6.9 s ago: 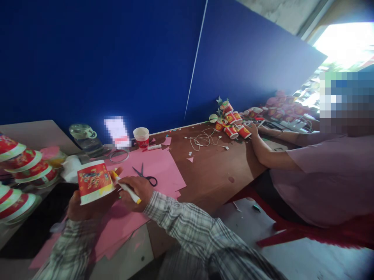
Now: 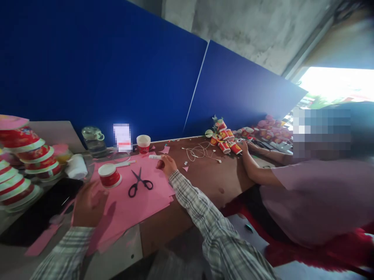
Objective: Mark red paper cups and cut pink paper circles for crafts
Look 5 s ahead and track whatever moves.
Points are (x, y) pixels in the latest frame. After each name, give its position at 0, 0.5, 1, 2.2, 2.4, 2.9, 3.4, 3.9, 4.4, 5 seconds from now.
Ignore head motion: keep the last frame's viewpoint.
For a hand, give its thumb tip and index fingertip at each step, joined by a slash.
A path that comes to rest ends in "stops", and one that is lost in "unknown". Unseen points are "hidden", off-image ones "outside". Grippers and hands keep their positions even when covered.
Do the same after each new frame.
red printed paper cup: (109, 175) (109, 175) (109, 175) (111, 157) stops
white marker with printed label: (155, 157) (127, 192) (144, 178) hidden hidden hidden hidden (132, 181) (133, 184) (135, 183)
left hand: (108, 195)/(101, 181) (119, 239)/(116, 216) (118, 243)/(118, 223) (119, 243)/(115, 224) (119, 243)/(116, 224) (119, 243)/(116, 225) (119, 242)/(117, 225) (116, 241)/(114, 224) (68, 222)/(75, 212) (82, 203)/(87, 197)
right hand: (161, 157)/(157, 157) (130, 195)/(125, 186) (142, 178)/(137, 176) (109, 159)/(115, 148) (107, 159)/(113, 148) (118, 150)/(122, 146) unknown

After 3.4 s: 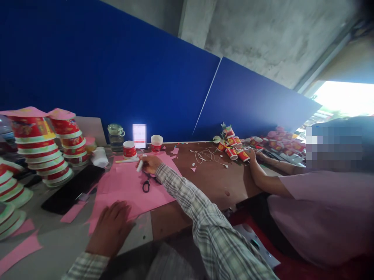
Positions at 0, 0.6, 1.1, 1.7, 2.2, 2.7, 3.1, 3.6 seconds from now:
white marker with printed label: hidden (147, 169) (144, 171) (145, 170) (137, 175) stops
left hand: (133, 222)/(132, 208) (132, 220)/(130, 206) (93, 199)/(98, 192) (110, 181)/(112, 178) (125, 175)/(127, 173) (127, 177)/(129, 172) (130, 177)/(130, 173) (124, 177)/(122, 170)

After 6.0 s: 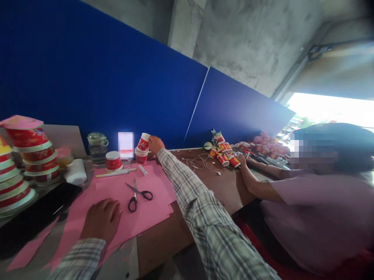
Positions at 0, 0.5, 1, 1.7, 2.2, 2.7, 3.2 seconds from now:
small red paper cup: (144, 142) hidden hidden (145, 151) stops

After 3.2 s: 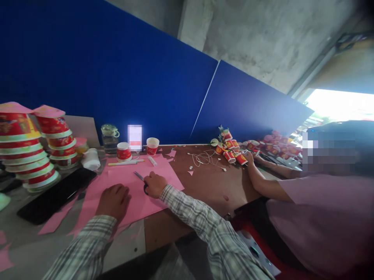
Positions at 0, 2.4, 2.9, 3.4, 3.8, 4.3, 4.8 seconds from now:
black-handled scissors: (144, 181) (155, 172) (155, 172) (152, 174) (151, 177) stops
thin metal ring: hidden (133, 154) (136, 161) (125, 189) (124, 187) (123, 191) (124, 198)
left hand: (129, 196)/(128, 191) (134, 157)/(133, 153) (132, 159)/(130, 157) (114, 185)/(120, 178) (120, 188)/(119, 177) (121, 202)/(119, 182) (115, 211)/(122, 189)
right hand: (146, 186)/(145, 181) (152, 184)/(152, 178) (152, 182)/(151, 177) (152, 183)/(151, 178) stops

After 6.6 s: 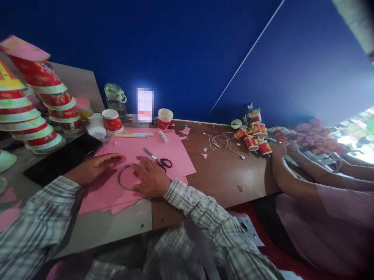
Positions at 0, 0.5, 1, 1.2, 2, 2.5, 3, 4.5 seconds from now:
left hand: (115, 165)/(123, 157) (116, 164)/(123, 157) (112, 160)/(119, 155) (111, 160)/(116, 153) (116, 167)/(121, 159) (114, 164)/(119, 157) (120, 182)/(128, 165) (116, 184)/(129, 164)
right hand: (130, 188)/(131, 166) (125, 193)/(124, 174) (125, 192)/(127, 165) (129, 190)/(127, 167) (127, 193)/(125, 171) (128, 193)/(126, 173) (128, 194)/(127, 167) (137, 187)/(130, 168)

